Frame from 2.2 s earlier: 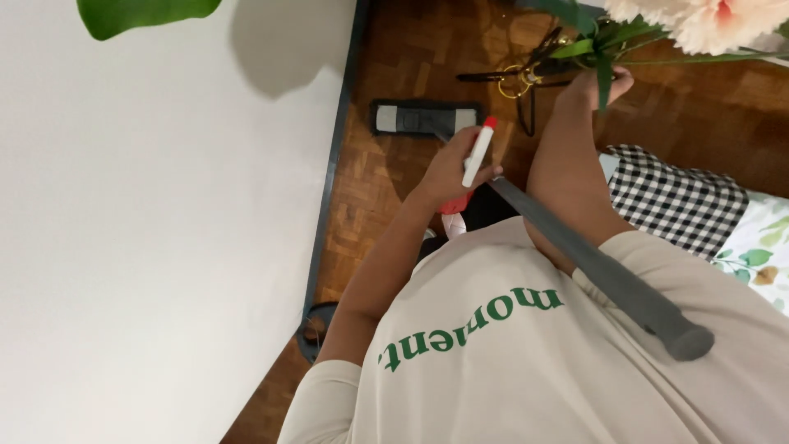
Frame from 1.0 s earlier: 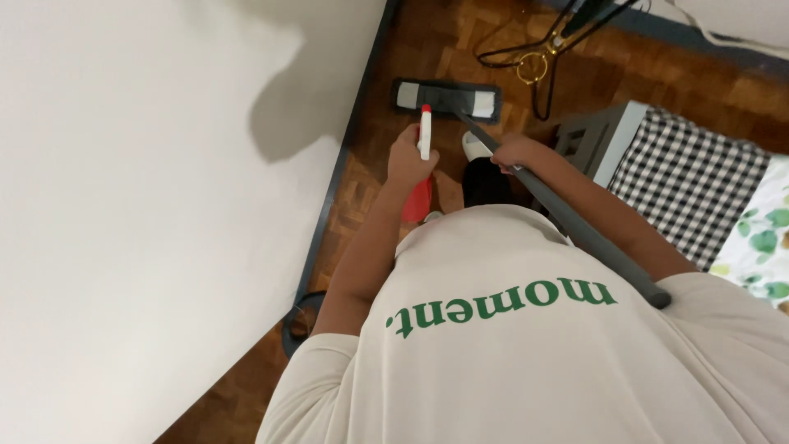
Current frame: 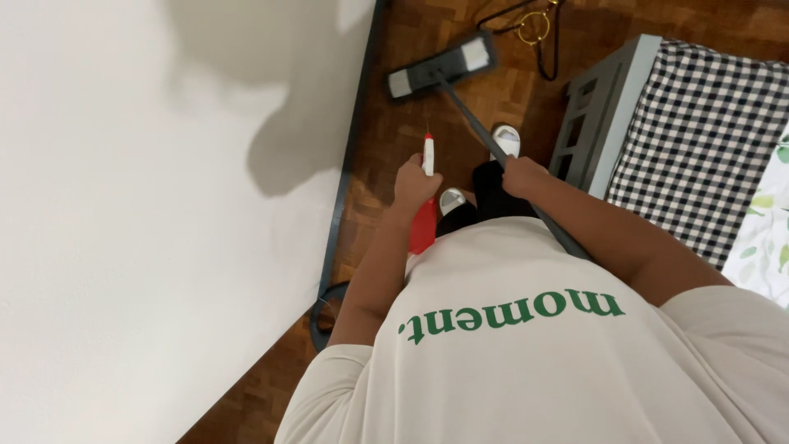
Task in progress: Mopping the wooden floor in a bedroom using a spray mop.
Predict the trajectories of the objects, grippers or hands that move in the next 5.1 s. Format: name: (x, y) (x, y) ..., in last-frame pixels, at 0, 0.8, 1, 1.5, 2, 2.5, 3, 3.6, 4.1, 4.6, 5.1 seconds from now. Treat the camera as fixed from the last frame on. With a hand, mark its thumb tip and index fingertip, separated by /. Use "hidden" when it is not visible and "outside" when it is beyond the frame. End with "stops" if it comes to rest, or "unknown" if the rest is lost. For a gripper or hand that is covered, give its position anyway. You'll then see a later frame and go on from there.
grey flat mop: (491, 143) (476, 118) (471, 82) (474, 45) (476, 70) (500, 93) (487, 79) (457, 55) (474, 60) (495, 87) (499, 103)
red spray bottle with white nozzle: (424, 201) (418, 193) (417, 180) (437, 137) (428, 139) (424, 176) (430, 165) (431, 132) (439, 134) (440, 159) (420, 195)
left hand: (434, 176)/(422, 159) (427, 167)/(412, 151) (426, 155)/(412, 142) (441, 108)/(427, 99) (437, 111)/(418, 93) (440, 148)/(425, 134) (440, 140)/(431, 125) (440, 107)/(429, 95) (449, 109)/(439, 96) (451, 136)/(442, 120) (430, 172)/(422, 155)
right hand: (505, 175)/(513, 159) (485, 140)/(492, 134) (488, 108)/(492, 108) (485, 68)/(486, 65) (482, 83)/(488, 78) (502, 108)/(503, 115) (494, 115)/(494, 109) (471, 95)/(466, 72) (480, 82)/(485, 70) (498, 111)/(505, 99) (497, 118)/(498, 119)

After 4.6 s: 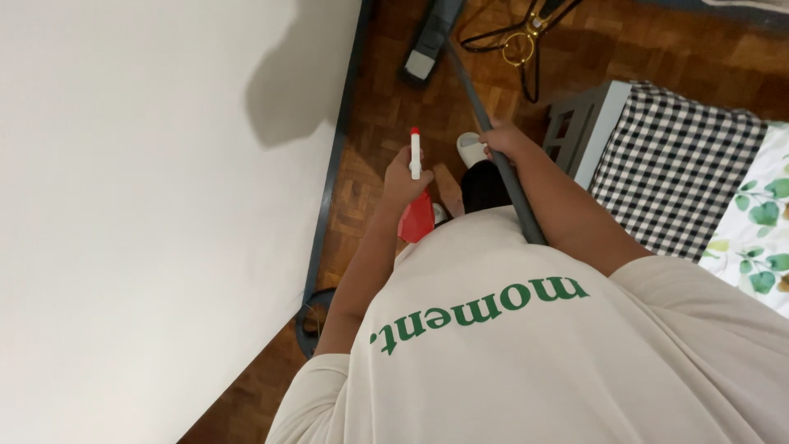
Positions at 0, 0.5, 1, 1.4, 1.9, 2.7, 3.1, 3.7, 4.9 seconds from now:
grey flat mop: (478, 111) (480, 128) (474, 110) (445, 107) (421, 137) (418, 171) (454, 145) (482, 90) (443, 95)
red spray bottle with white nozzle: (415, 195) (396, 228) (399, 217) (407, 204) (387, 210) (396, 170) (437, 103) (466, 46) (420, 83)
black and gold stand with artificial flowers: (538, 21) (538, 21) (538, 21) (538, 21) (538, 21) (538, 21) (538, 21) outside outside
left hand: (426, 174)/(419, 154) (405, 207)/(399, 187) (405, 197)/(399, 180) (415, 183)/(406, 165) (395, 188)/(384, 167) (415, 148)/(390, 122) (478, 112)/(472, 67) (499, 90)/(511, 30) (456, 74)/(430, 44)
right hand: (480, 137)/(488, 123) (478, 144)/(480, 144) (471, 138)/(474, 135) (448, 136)/(455, 139) (416, 145)/(420, 155) (436, 143)/(440, 151) (502, 48)/(504, 52) outside outside

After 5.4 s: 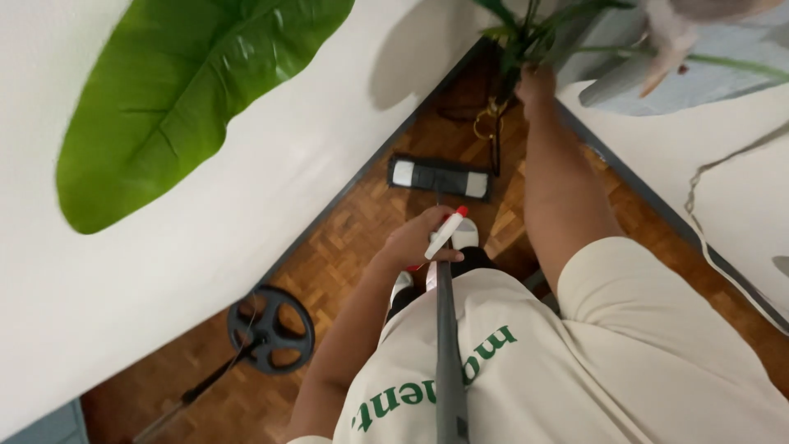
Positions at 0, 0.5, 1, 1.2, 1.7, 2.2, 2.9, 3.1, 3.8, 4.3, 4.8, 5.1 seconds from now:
grey flat mop: (443, 261) (437, 266) (442, 265) (444, 266) (444, 261) (428, 253) (459, 300) (437, 307) (432, 327) (428, 353) (427, 350) (421, 347)
red spray bottle with white nozzle: (434, 247) (425, 251) (430, 248) (432, 249) (424, 248) (395, 270) (328, 319) (333, 318) (328, 356) (329, 388) (327, 392) (317, 398)
black and gold stand with artificial flowers: (513, 64) (491, 68) (492, 56) (476, 71) stops
left hand: (456, 260)/(451, 217) (449, 259)/(441, 216) (453, 259)/(446, 214) (456, 259)/(446, 214) (452, 247)/(434, 210) (413, 263)/(404, 229) (345, 311)/(344, 280) (348, 307)/(350, 286) (341, 344)/(344, 330) (342, 376)/(346, 358) (342, 386)/(350, 364) (331, 392)/(339, 371)
right hand: (535, 64)/(531, 64) (504, 79)/(507, 71) (512, 59)/(527, 49) (516, 58)/(553, 42) (430, 217)/(438, 225) (418, 236)/(430, 243) (454, 294)/(461, 299) (428, 329)/(441, 320) (429, 365)/(436, 356) (422, 391)/(433, 381) (421, 384)/(426, 382) (413, 380)/(418, 375)

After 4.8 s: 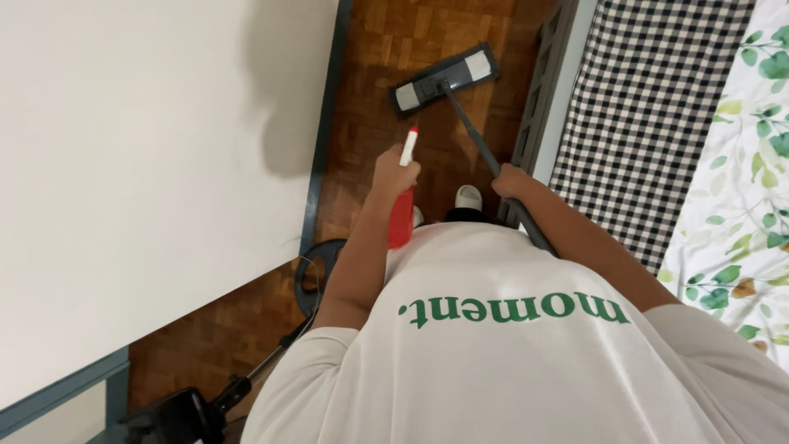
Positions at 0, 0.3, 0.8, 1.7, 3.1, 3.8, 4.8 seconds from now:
grey flat mop: (485, 150) (476, 152) (470, 168) (467, 83) (448, 105) (422, 138) (416, 74)
red spray bottle with white nozzle: (402, 195) (394, 200) (369, 210) (373, 176) (365, 191) (344, 224) (354, 202)
left hand: (410, 167)/(408, 156) (401, 173)/(399, 161) (382, 189)/(378, 170) (383, 155)/(379, 137) (373, 169)/(370, 153) (352, 206)/(350, 187) (358, 180)/(351, 162)
right hand: (499, 185)/(504, 187) (489, 188)/(493, 188) (474, 209)/(482, 212) (458, 121)/(474, 116) (456, 151)/(462, 146) (428, 171)/(431, 170) (415, 95)/(421, 98)

